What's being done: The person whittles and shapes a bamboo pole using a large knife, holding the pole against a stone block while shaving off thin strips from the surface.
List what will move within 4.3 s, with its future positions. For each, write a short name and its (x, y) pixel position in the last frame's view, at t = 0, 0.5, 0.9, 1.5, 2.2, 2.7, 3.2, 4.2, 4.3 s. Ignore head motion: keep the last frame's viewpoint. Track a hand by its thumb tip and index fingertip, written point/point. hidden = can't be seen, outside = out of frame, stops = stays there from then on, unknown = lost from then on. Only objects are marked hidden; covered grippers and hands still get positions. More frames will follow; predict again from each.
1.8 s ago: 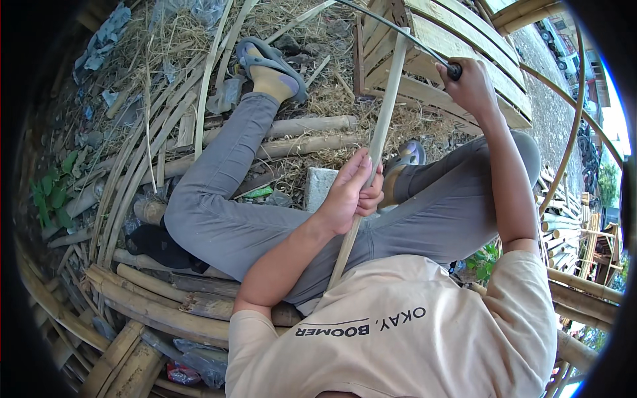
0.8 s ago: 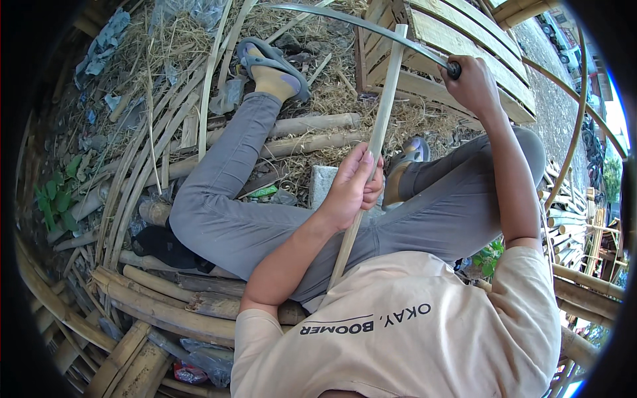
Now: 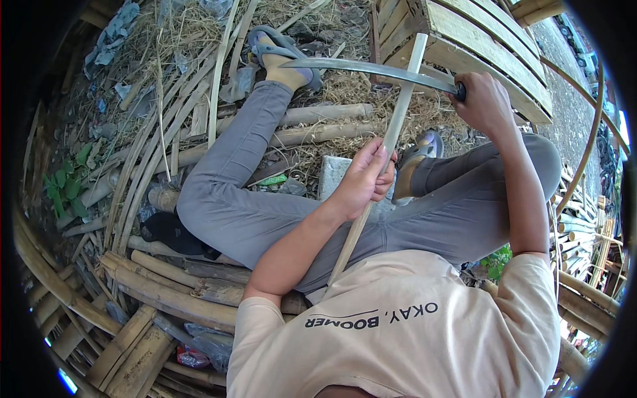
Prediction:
pale bamboo strip: (383, 159) (381, 151) (377, 164) (378, 156) (384, 143) (389, 150) (383, 148) (389, 165) (385, 163)
large knife with black handle: (386, 71) (377, 74) (384, 78) (379, 88) (378, 84) (382, 70) (360, 92) (375, 104) (375, 102)
left hand: (386, 148)/(395, 158) (385, 156)/(390, 161) (382, 158)/(388, 162) (384, 139)/(395, 147) (383, 132)/(397, 135) (383, 132)/(400, 141) (387, 135)/(398, 140) (400, 153)/(400, 151) (394, 147)/(399, 149)
right hand: (455, 94)/(460, 89) (453, 94)/(467, 93) (449, 101)/(467, 99) (441, 96)/(454, 89) (445, 102)/(452, 95) (459, 86)/(457, 79) (437, 102)/(440, 95) (443, 109)/(442, 100) (444, 109)/(444, 100)

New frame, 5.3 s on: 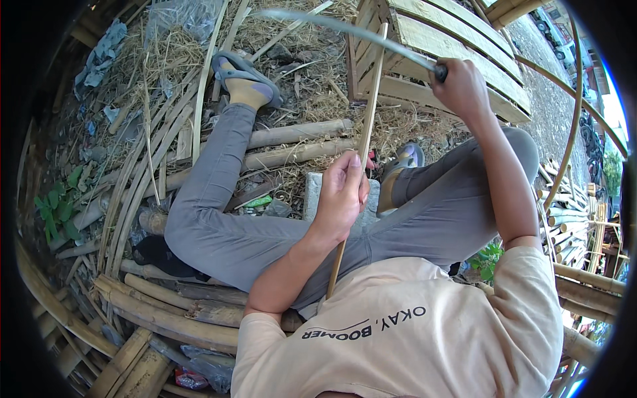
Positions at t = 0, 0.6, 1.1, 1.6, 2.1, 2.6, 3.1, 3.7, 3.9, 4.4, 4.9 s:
large knife with black handle: (370, 36) (326, 120) (338, 88) (323, 111) (359, 41) (345, 57) (408, 20) (327, 115) (326, 129) (386, 29) (323, 133)
left hand: (356, 154)/(373, 164) (353, 154)/(367, 161) (352, 155)/(366, 161) (358, 159)/(371, 166) (362, 159)/(376, 168) (366, 164)/(379, 172) (367, 167)/(382, 176) (358, 158)/(371, 166) (364, 162)/(377, 170) (363, 160)/(378, 171) (356, 158)/(371, 167)
right hand: (432, 75)/(435, 72) (409, 116)/(404, 104) (424, 87)/(422, 82) (406, 107)/(408, 102) (430, 84)/(433, 83) (427, 81)/(428, 74) (448, 60)/(453, 59) (409, 115)/(411, 107) (407, 123)/(405, 113) (438, 74)/(444, 75) (395, 130)/(398, 123)

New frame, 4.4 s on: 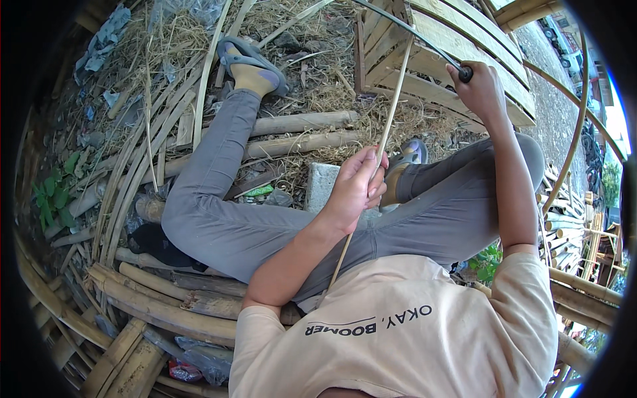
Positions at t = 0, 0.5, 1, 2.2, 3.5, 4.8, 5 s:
pale bamboo strip: (378, 162) (368, 161) (372, 161) (371, 164) (362, 153) (369, 152) (367, 150)
large knife with black handle: (400, 23) (331, 123) (365, 49) (375, 41) (347, 102) (348, 89) (356, 72)
left hand: (373, 152)/(388, 164) (365, 149)/(380, 159) (368, 151)/(383, 162) (366, 148)/(383, 160) (362, 167)/(371, 154) (371, 171)/(382, 155) (369, 171)/(380, 154)
right hand: (449, 71)/(456, 73) (405, 124)/(408, 117) (431, 88)/(433, 86) (428, 81)/(442, 87) (421, 102)/(417, 90) (425, 95)/(422, 82) (431, 87)/(430, 77)

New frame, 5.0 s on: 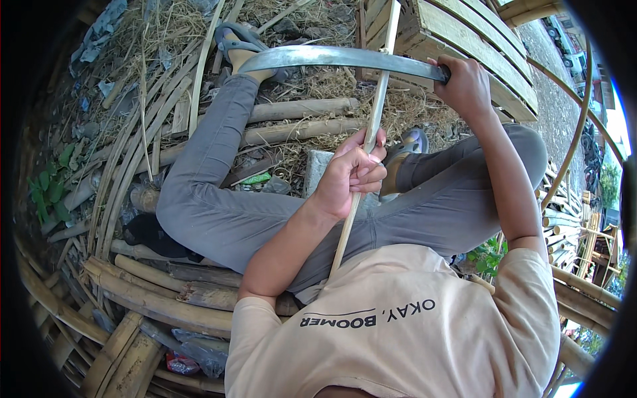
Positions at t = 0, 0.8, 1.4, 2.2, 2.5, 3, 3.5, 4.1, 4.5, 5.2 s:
pale bamboo strip: (370, 137) (381, 148) (379, 140) (384, 145) (379, 140) (373, 146) (386, 142) (373, 140) (380, 139) (374, 142)
large knife with black handle: (358, 58) (426, 16) (451, 31) (411, 14) (389, 24) (334, 94) (443, 18) (326, 92) (357, 37) (333, 88)
left hand: (372, 159)/(384, 141) (381, 170)/(390, 150) (370, 143)/(390, 150) (375, 144)/(389, 156) (372, 137)/(388, 150) (370, 140)/(384, 150) (377, 142)/(393, 155) (361, 129)/(383, 150) (372, 138)/(388, 155) (370, 135)/(388, 150)
right hand: (436, 76)/(435, 66) (473, 54)/(475, 48) (459, 55)/(471, 66) (451, 57)/(458, 60) (427, 73)/(441, 82) (418, 99)/(416, 87) (455, 51)/(467, 65) (420, 102)/(421, 93) (439, 74)/(439, 67) (419, 91)/(422, 86)

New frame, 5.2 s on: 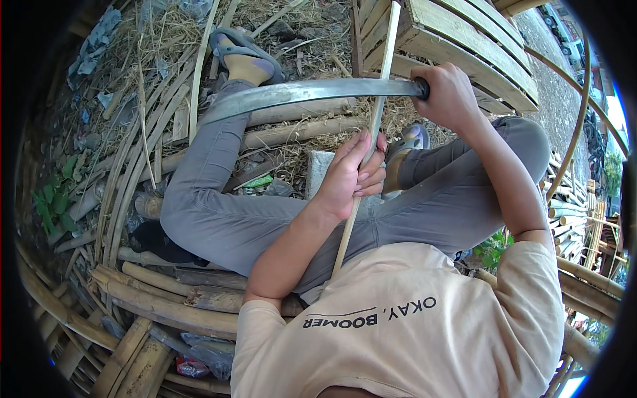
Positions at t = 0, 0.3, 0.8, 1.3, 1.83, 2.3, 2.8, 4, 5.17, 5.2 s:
large knife with black handle: (328, 89) (340, 69) (437, 9) (333, 99) (342, 70) (392, 16) (430, 13) (327, 115) (383, 18) (378, 22)
left hand: (367, 134)/(386, 149) (367, 135)/(388, 150) (362, 129)/(384, 149) (358, 127)/(379, 146) (390, 152)/(385, 157) (390, 153)/(385, 157) (391, 152)/(389, 155) (357, 131)/(371, 142) (363, 133)/(379, 148) (361, 132)/(377, 147)
right hand: (415, 87)/(418, 81) (425, 75)/(426, 66) (452, 44)/(465, 55) (415, 103)/(417, 94) (428, 85)/(427, 78) (452, 56)/(452, 47) (476, 45)/(479, 39) (406, 114)/(408, 105) (440, 59)/(445, 59) (434, 64)/(440, 64)

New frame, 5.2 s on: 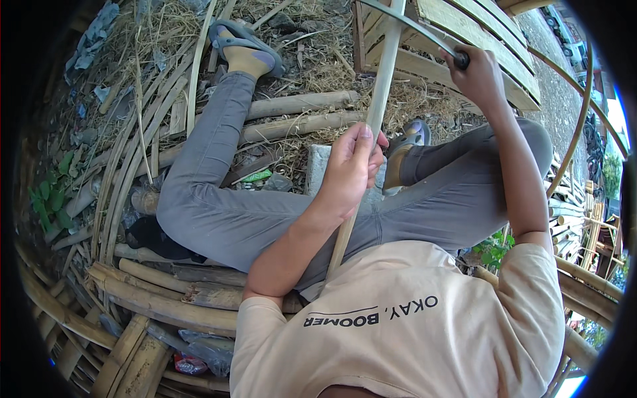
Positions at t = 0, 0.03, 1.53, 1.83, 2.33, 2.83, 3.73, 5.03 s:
pale bamboo strip: (372, 131) (369, 130) (385, 131) (387, 129) (402, 130) (384, 126) (392, 128) (389, 128)
large knife with black handle: (388, 11) (383, 15) (327, 77) (344, 51) (467, 10) (329, 46) (459, 10) (468, 25)
left hand: (368, 127)/(383, 142) (365, 125)/(381, 141) (373, 132)/(391, 147) (377, 133)/(391, 149) (384, 141)/(396, 166) (372, 131)/(386, 150) (378, 134)/(391, 155) (377, 131)/(392, 151)
right hand: (445, 54)/(450, 54) (439, 59)/(445, 59) (424, 81)/(425, 75) (437, 72)/(435, 60) (464, 37)/(478, 52) (422, 76)/(436, 79) (458, 38)/(470, 50) (462, 37)/(473, 47)

